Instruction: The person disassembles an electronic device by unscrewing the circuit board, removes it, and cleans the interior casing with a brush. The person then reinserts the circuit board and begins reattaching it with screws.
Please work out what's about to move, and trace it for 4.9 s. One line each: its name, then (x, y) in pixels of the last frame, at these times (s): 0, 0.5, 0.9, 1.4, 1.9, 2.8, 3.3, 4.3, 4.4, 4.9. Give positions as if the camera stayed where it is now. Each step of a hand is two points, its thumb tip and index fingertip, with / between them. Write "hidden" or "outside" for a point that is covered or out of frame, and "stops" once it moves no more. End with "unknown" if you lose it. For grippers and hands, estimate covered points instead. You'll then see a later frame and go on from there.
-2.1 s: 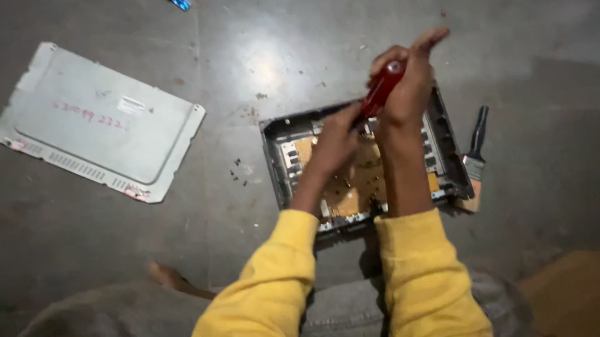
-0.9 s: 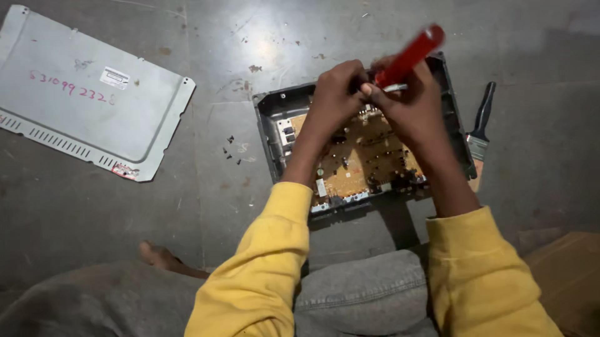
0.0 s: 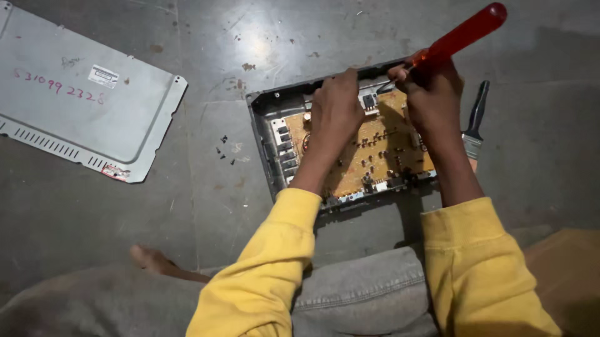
red-handled screwdriver: (431, 56) (425, 62) (428, 51) (425, 53) (408, 57) (411, 64) (424, 52) (510, 46) (506, 45) (415, 63)
left hand: (348, 93)/(352, 80) (352, 101)/(354, 66) (360, 102)/(369, 73) (375, 91)/(387, 75) (371, 90)/(381, 75) (386, 88)/(401, 66) (395, 80)/(387, 69) (391, 90)/(383, 85) (389, 86)/(386, 74) (336, 102)/(347, 88)
right hand: (401, 72)/(412, 65) (396, 69)/(416, 57) (395, 71)/(416, 62) outside/(464, 13) outside/(438, 36) outside/(469, 17) outside/(463, 21) outside/(580, 29) outside/(576, 27) outside/(450, 26)

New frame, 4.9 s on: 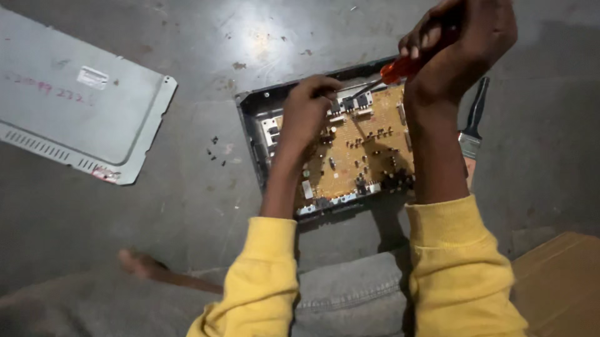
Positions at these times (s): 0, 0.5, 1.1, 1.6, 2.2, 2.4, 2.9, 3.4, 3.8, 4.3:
red-handled screwdriver: (401, 67) (389, 68) (392, 60) (395, 62) (420, 56) (412, 51) (326, 81) (327, 80) (331, 79) (319, 85)
left hand: (323, 104)/(336, 90) (332, 113)/(348, 92) (339, 109)/(345, 91) (340, 104)/(336, 94) (321, 102)/(322, 95) (316, 98)/(315, 97) (296, 113)/(306, 98) (298, 115)/(310, 101) stops
right hand: outside/(438, 29) outside/(426, 33) outside/(430, 13) outside/(441, 32) (540, 11)/(479, 49) outside/(483, 41) (385, 3)/(355, 47) (383, 8)/(359, 47) (390, 9)/(367, 41) (358, 19)/(345, 57)

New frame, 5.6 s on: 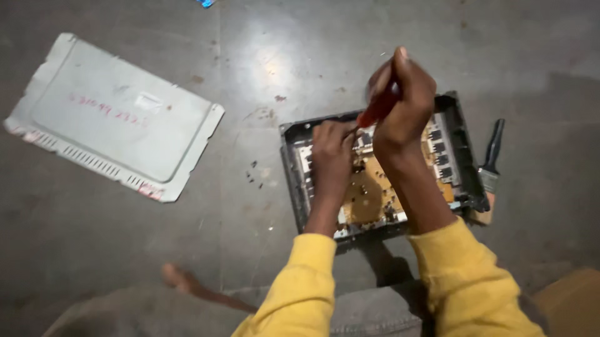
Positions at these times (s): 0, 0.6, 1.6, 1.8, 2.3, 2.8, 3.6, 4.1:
red-handled screwdriver: (371, 113) (378, 115) (371, 116) (363, 109) (367, 113) (522, 108) (480, 121) (466, 113)
left hand: (352, 135)/(349, 127) (353, 136)/(353, 125) (344, 134)/(348, 123) (342, 133)/(348, 124) (340, 135)/(341, 132) (349, 139)/(341, 136) (344, 139)/(345, 132) (343, 122)/(339, 129)
right hand: (415, 57)/(384, 94) (419, 71)/(384, 79) (340, 127)/(363, 97) (354, 122)/(375, 87) (358, 124)/(372, 106) (450, 115)/(459, 107) (430, 125)/(436, 123) (419, 127)/(430, 126)

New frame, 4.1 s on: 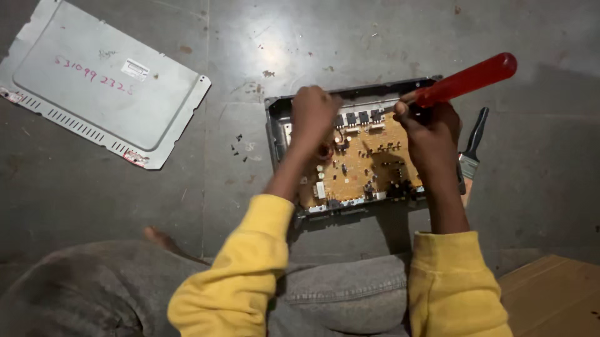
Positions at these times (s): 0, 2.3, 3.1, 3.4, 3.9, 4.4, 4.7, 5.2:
red-handled screwdriver: (441, 92) (524, 88) (416, 126) (410, 134) (397, 132) (383, 161) (380, 144) (387, 156)
open black device casing with circuit board: (364, 148) (366, 125) (329, 100) (316, 92) stops
left hand: (330, 104)/(326, 111) (289, 85)/(282, 81) unknown
right hand: (397, 105)/(408, 105) (475, 95)/(484, 98) (385, 145)/(397, 133) (388, 145)/(399, 132) (377, 143)/(392, 133) (415, 132)/(405, 126) (444, 99)/(411, 126) (443, 119)/(408, 131)

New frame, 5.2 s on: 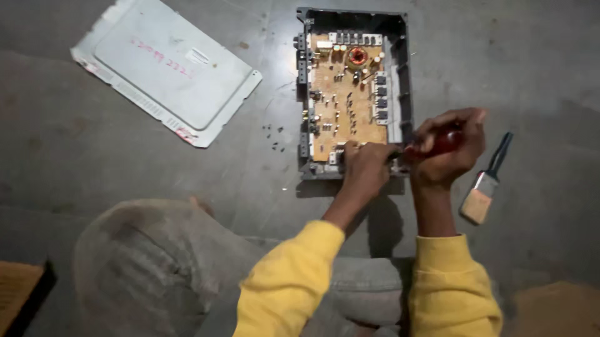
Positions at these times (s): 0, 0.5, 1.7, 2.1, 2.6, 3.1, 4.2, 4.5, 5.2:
red-handled screwdriver: (424, 150) (417, 149) (423, 149) (429, 149) (462, 147) (396, 152) (397, 147) (396, 146) (372, 146)
left hand: (390, 158)/(399, 149) (393, 155)/(400, 145) (393, 159)/(405, 148) (391, 163)/(397, 154) (386, 155)/(392, 152) (350, 151)/(369, 148) (359, 147)/(368, 147) (357, 147)/(369, 146) (364, 146)/(364, 146)
right hand: (482, 119)/(446, 129) (489, 121)/(454, 135) (481, 102)/(442, 120) (497, 104)/(469, 124) (544, 115)/(504, 133) (448, 100)/(428, 126) (458, 105)/(437, 130) (457, 104)/(439, 129) (384, 111)/(387, 136)

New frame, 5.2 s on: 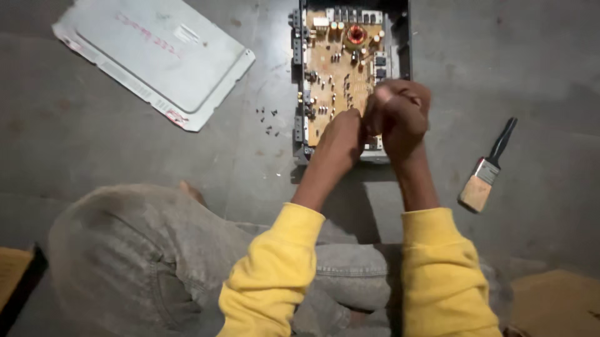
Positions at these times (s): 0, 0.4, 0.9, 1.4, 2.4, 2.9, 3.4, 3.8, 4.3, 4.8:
red-handled screwdriver: (372, 126) (384, 124) (380, 124) (383, 123) (388, 121) (452, 116) (476, 129) (409, 136) (385, 128) (380, 128)
left hand: (364, 128)/(364, 128) (365, 134)/(367, 124) (367, 136)/(372, 122) (382, 135)/(384, 120) (352, 132)/(354, 130) (352, 137)/(352, 131) (351, 139)/(349, 125) (349, 135)/(367, 120) (354, 138)/(368, 130) (349, 134)/(369, 130)
right hand: (387, 88)/(388, 115) (434, 74)/(410, 106) (433, 71)/(402, 92) (414, 68)/(397, 89) (436, 67)/(423, 86) (574, 66)/(529, 91) outside/(562, 120) (487, 74)/(464, 96) (445, 76)/(429, 102) (439, 77)/(424, 101)

